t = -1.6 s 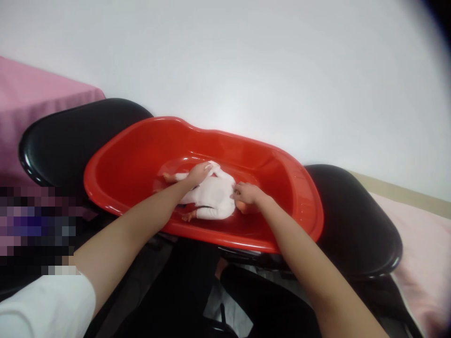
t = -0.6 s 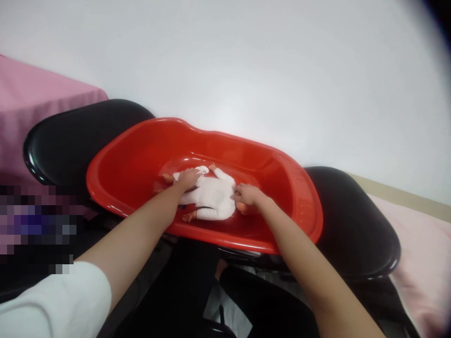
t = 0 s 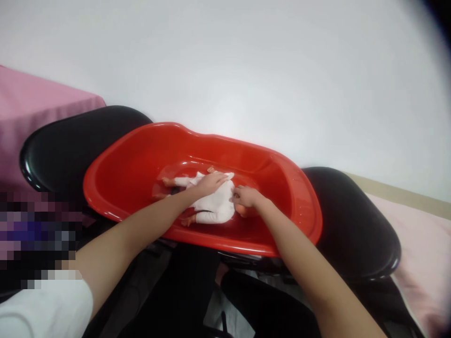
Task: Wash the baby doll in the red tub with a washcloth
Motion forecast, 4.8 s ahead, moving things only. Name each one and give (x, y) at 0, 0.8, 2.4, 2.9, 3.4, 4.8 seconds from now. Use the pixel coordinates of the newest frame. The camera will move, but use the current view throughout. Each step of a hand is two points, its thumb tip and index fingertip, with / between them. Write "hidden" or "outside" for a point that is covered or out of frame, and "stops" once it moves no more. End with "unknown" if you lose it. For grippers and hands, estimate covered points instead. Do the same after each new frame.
white washcloth: (211, 178) (188, 180) (184, 179) (209, 166) (204, 158) (212, 177)
left hand: (225, 178)/(229, 176) (208, 179)/(206, 180) (196, 177)/(195, 182) (206, 163)/(206, 169) (197, 155)/(201, 159) (211, 173)/(214, 173)
right hand: (230, 200)/(234, 196) (230, 200)/(233, 196) (230, 200)/(233, 196) (228, 188)/(233, 184) (213, 182)/(215, 181) (240, 216)/(234, 190)

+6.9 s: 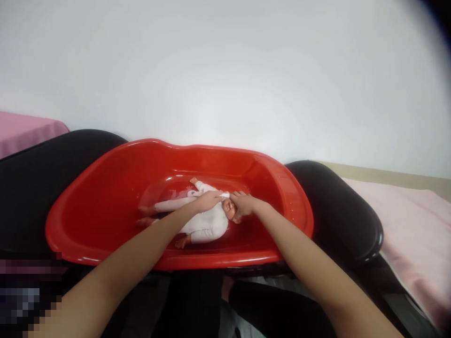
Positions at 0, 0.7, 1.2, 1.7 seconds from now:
white washcloth: (211, 195) (209, 196) (209, 197) (199, 188)

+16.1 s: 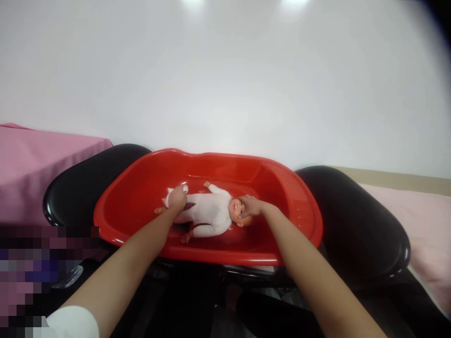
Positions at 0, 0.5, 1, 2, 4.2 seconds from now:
white washcloth: (173, 194) (200, 199) (188, 197) (206, 202) (192, 197)
left hand: (182, 190)/(183, 191) (214, 205)/(222, 198) (198, 198)/(200, 191) (221, 213)/(230, 202) (204, 202)/(206, 193)

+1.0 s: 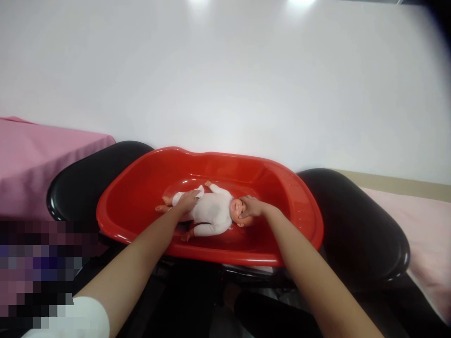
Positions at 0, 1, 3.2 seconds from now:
white washcloth: (189, 195) (207, 201) (193, 196)
left hand: (199, 196)/(201, 190) (221, 212)/(231, 202) (204, 201)/(207, 192)

